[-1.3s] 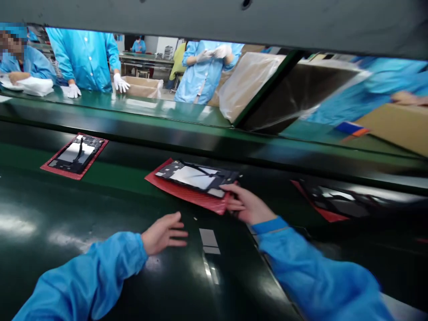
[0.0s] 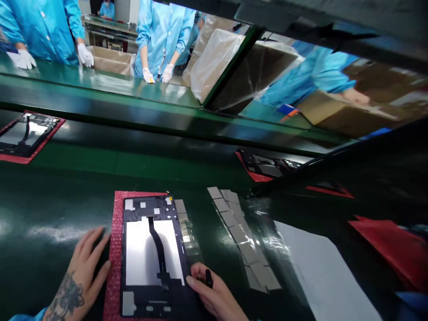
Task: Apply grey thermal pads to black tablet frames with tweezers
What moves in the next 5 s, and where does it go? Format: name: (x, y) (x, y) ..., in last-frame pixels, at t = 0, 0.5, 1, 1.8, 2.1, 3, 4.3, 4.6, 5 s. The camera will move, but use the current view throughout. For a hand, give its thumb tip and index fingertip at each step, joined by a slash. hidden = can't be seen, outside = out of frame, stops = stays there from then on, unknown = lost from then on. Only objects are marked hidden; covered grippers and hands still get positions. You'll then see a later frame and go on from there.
black tablet frame on red bubble sheet: (154, 254) (145, 254) (147, 247) stops
black tweezers: (209, 278) (199, 274) (219, 231) (214, 206) (213, 209) (196, 208) (178, 209) (184, 207) (210, 210)
small grey thermal pad: hidden hidden hidden hidden hidden (173, 214) (155, 214) (155, 214) hidden
left hand: (109, 264)/(110, 236) (109, 260)/(114, 234) (120, 257)/(121, 227) (192, 239)/(194, 218) (192, 242)/(191, 220) (165, 257)/(169, 252) (151, 236)/(159, 230) (153, 237)/(159, 228) (166, 231)/(172, 215)
right hand: (184, 275)/(193, 282) (177, 273)/(183, 277) (242, 215)/(212, 226) (206, 205)/(209, 207) (204, 208)/(208, 209) (191, 204)/(193, 208) (170, 205)/(174, 210) (180, 202)/(184, 206) (205, 207)/(209, 208)

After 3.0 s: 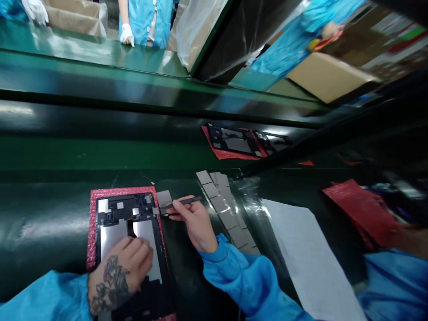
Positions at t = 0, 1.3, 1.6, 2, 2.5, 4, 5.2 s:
black tablet frame on red bubble sheet: (130, 254) (130, 254) (130, 254) (130, 254) (130, 254) (130, 254) (111, 251)
black tweezers: (181, 203) (161, 205) (168, 203) (196, 200) (191, 203) (146, 202) (166, 279)
small grey thermal pad: (156, 211) (137, 213) (137, 213) hidden hidden hidden hidden
small grey thermal pad: hidden hidden hidden hidden (167, 206) (114, 209) (110, 203)
left hand: (149, 264)/(153, 255) (133, 240)/(142, 231) (135, 240)/(142, 229) (149, 232)/(155, 213) (174, 242)/(170, 215) (115, 228)/(119, 215) unknown
right hand: (175, 200)/(178, 202) (151, 204)/(157, 205) (162, 199)/(168, 201) (191, 199)/(195, 197) (182, 202)/(187, 202) (134, 200)/(143, 202) (162, 283)/(164, 275)

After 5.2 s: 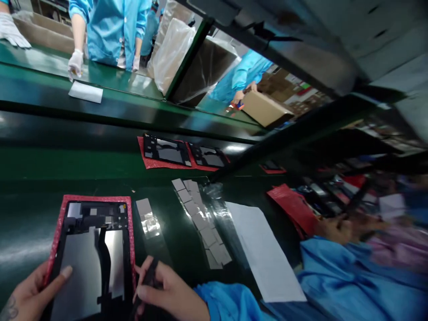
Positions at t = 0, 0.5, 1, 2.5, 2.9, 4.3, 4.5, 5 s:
black tablet frame on red bubble sheet: (92, 263) (69, 158) (8, 148) stops
black tablet frame on red bubble sheet: (166, 151) (162, 148) (157, 148) (104, 285) (103, 279) stops
black tweezers: (146, 283) hidden hidden (201, 268) (169, 210) (140, 222) (138, 226) (138, 225)
right hand: (143, 286)/(146, 280) (181, 161)/(187, 162) (177, 158)/(185, 161) (181, 250)/(172, 263) (166, 211)/(162, 206) (133, 221)/(138, 222) (129, 224)/(137, 224) (127, 224)/(135, 224)

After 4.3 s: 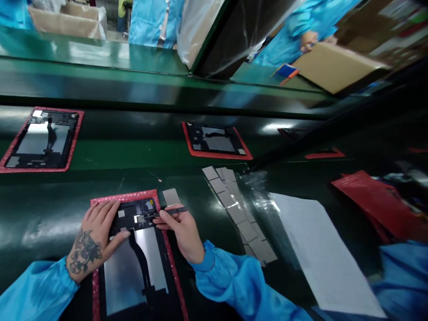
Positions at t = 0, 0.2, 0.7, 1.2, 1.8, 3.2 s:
black tweezers: (169, 211) (166, 215) (166, 214) (178, 214) (203, 195) (157, 215)
small grey thermal pad: hidden hidden hidden hidden (181, 200) (128, 216)
left hand: (129, 232)/(121, 203) (134, 233)/(128, 207) (133, 234)/(130, 209) (133, 233)/(140, 222) (178, 228)/(180, 207) (113, 229)/(118, 214)
right hand: (161, 210)/(166, 211) (157, 213)/(164, 213) (155, 213)/(162, 213) (170, 210)/(173, 210) (197, 194)/(198, 195) (148, 213)/(153, 214)

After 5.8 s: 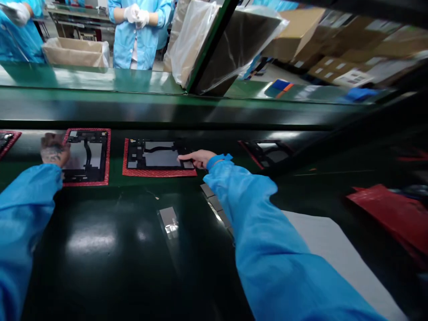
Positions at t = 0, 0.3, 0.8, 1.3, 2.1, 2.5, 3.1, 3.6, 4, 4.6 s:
black tablet frame on red bubble sheet: (85, 157) (71, 160) stops
black tablet frame on red bubble sheet: (159, 156) (151, 175) (137, 298) (137, 293) stops
black tweezers: hidden hidden (237, 274) (203, 212) (199, 213) (196, 214) (216, 212) (173, 238) stops
small grey thermal pad: hidden hidden hidden hidden hidden (178, 218) (189, 212) (142, 244) stops
left hand: (80, 145)/(80, 143) (141, 187)/(150, 192) (124, 320)/(124, 298) (132, 277)/(132, 255) (180, 252)/(179, 226) (181, 253)/(179, 227) (179, 250)/(178, 224) (129, 260)/(133, 237) (129, 259)/(133, 239) (147, 270)/(146, 244)
right hand: (178, 157)/(189, 154) (165, 186)/(172, 191) (250, 248)/(224, 270) (196, 211)/(189, 206) (192, 212)/(196, 212) (191, 213)/(195, 213) (210, 208)/(214, 210) (164, 236)/(172, 237) (163, 237)/(171, 237) (165, 240)/(170, 239)

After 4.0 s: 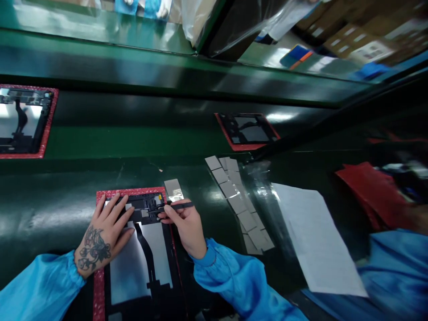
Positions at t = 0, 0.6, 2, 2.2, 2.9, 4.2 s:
black tweezers: (174, 207) (175, 209) (211, 191) (188, 200) (157, 208) (180, 294)
small grey thermal pad: hidden hidden (177, 189) (161, 201) (128, 210) hidden
left hand: (130, 227)/(134, 209) (149, 235)/(147, 213) (177, 218)/(176, 194) (127, 204)/(133, 195) (118, 223)/(124, 211) (113, 266)/(104, 245)
right hand: (165, 205)/(172, 205) (167, 208)/(171, 208) (207, 189)/(209, 190) (182, 196)/(184, 198) (150, 206)/(157, 207) (178, 296)/(173, 292)

